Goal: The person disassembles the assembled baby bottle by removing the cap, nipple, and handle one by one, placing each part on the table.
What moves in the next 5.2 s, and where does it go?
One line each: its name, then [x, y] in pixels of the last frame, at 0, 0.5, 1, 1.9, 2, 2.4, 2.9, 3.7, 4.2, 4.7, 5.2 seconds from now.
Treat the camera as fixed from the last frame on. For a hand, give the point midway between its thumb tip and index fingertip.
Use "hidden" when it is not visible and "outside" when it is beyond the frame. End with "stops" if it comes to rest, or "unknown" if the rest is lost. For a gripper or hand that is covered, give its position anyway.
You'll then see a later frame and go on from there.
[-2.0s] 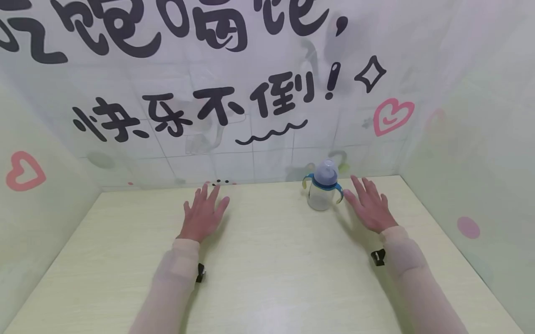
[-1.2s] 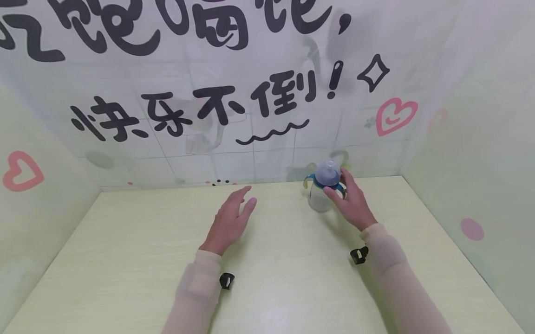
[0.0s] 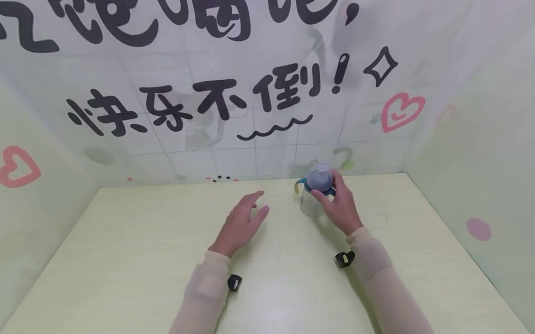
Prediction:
clear baby bottle body: [312, 203] [294, 216] [278, 222] [277, 229] [277, 229] [278, 229] [278, 229] [267, 217] stops
translucent bottle cap: [320, 177] [301, 188] [287, 194] [290, 198] [292, 200] [293, 201] [297, 194] [315, 191] [312, 210] [306, 221] [306, 222]
nipple with dark blue collar: [319, 182] [300, 192] [286, 199] [289, 203] [289, 205] [290, 205] [289, 206] [272, 192] stops
light blue bottle handle ring: [316, 190] [297, 201] [284, 209] [284, 214] [284, 216] [285, 216] [285, 216] [271, 203] stops
left hand: [259, 199] [268, 205] [272, 210] [276, 218] [276, 220] [277, 220] [277, 220] [262, 206] stops
right hand: [311, 180] [291, 191] [278, 197] [283, 198] [283, 199] [284, 201] [287, 195] [306, 191] [299, 210] [298, 220] [298, 223]

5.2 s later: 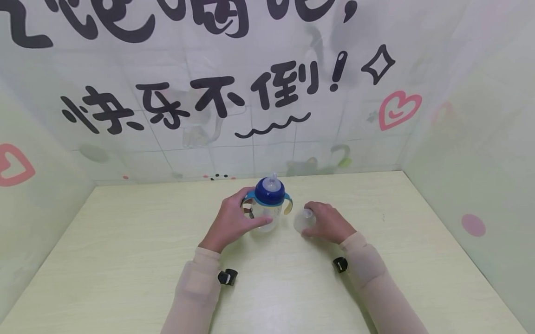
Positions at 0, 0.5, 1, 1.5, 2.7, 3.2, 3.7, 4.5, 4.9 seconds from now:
nipple with dark blue collar: [270, 190] [272, 191] [279, 196] [283, 197] [284, 199] stops
light blue bottle handle ring: [268, 202] [270, 203] [276, 208] [276, 209] [276, 212] [277, 211] [273, 209] [275, 214] [276, 214]
left hand: [259, 204] [261, 205] [268, 209] [270, 210] stops
right hand: [296, 221] [290, 200] [283, 189] [277, 194] [276, 196] [281, 186] [276, 198] stops

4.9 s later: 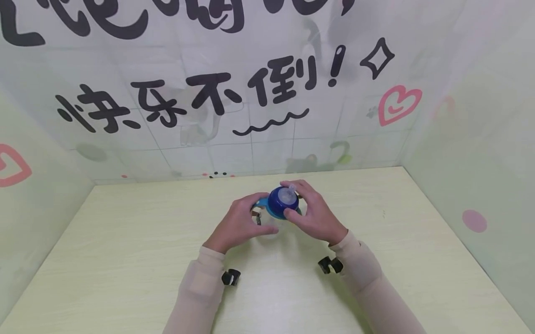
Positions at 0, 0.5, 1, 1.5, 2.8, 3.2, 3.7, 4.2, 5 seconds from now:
nipple with dark blue collar: [283, 199] [283, 198] [283, 199] [284, 200] [284, 197] [287, 196] [293, 188] [305, 181] [314, 184]
light blue bottle handle ring: [274, 212] [267, 202] [269, 206] [273, 211] [268, 204] [275, 210] [280, 211] [280, 209] [274, 204]
right hand: [274, 196] [273, 195] [272, 197] [272, 199] [272, 198] [275, 195] [281, 188] [291, 180] [300, 184]

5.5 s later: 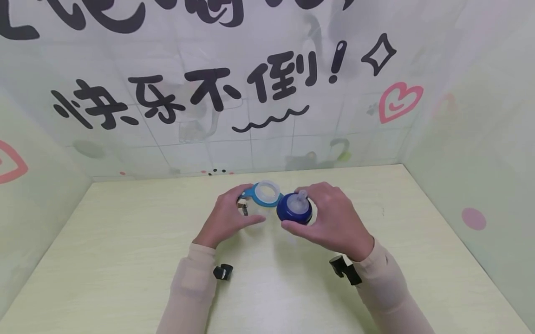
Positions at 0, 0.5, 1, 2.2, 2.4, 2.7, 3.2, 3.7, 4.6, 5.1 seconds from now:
clear baby bottle body: [260, 205] [255, 202] [254, 200] [253, 201] [253, 199] [258, 202] [265, 206] [264, 205] [253, 197] [250, 196]
nipple with dark blue collar: [294, 208] [286, 219] [281, 230] [280, 247] stops
light blue bottle handle ring: [265, 197] [260, 193] [257, 193] [258, 193] [257, 192] [261, 194] [269, 197] [270, 193] [290, 172] [276, 192]
left hand: [253, 202] [247, 199] [246, 198] [246, 199] [245, 198] [249, 200] [258, 203] [255, 202] [245, 199] [241, 196]
right hand: [281, 212] [274, 222] [270, 232] [270, 248] [272, 242] [279, 213] [275, 201] [277, 197] [292, 185] [277, 204]

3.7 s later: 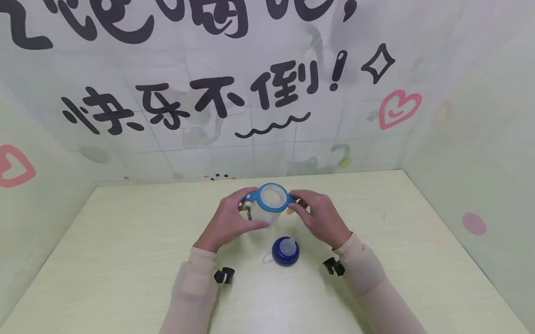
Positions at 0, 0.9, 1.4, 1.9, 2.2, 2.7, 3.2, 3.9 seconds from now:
clear baby bottle body: [266, 209] [255, 201] [252, 200] [252, 199] [252, 199] [253, 198] [253, 200] hidden
light blue bottle handle ring: [273, 198] [292, 176] [277, 196] [276, 205] [276, 208] [278, 208] hidden hidden
left hand: [258, 207] [248, 203] stops
right hand: [280, 202] [294, 189] [279, 208] [276, 215] [276, 212] [276, 215] [261, 197] unknown

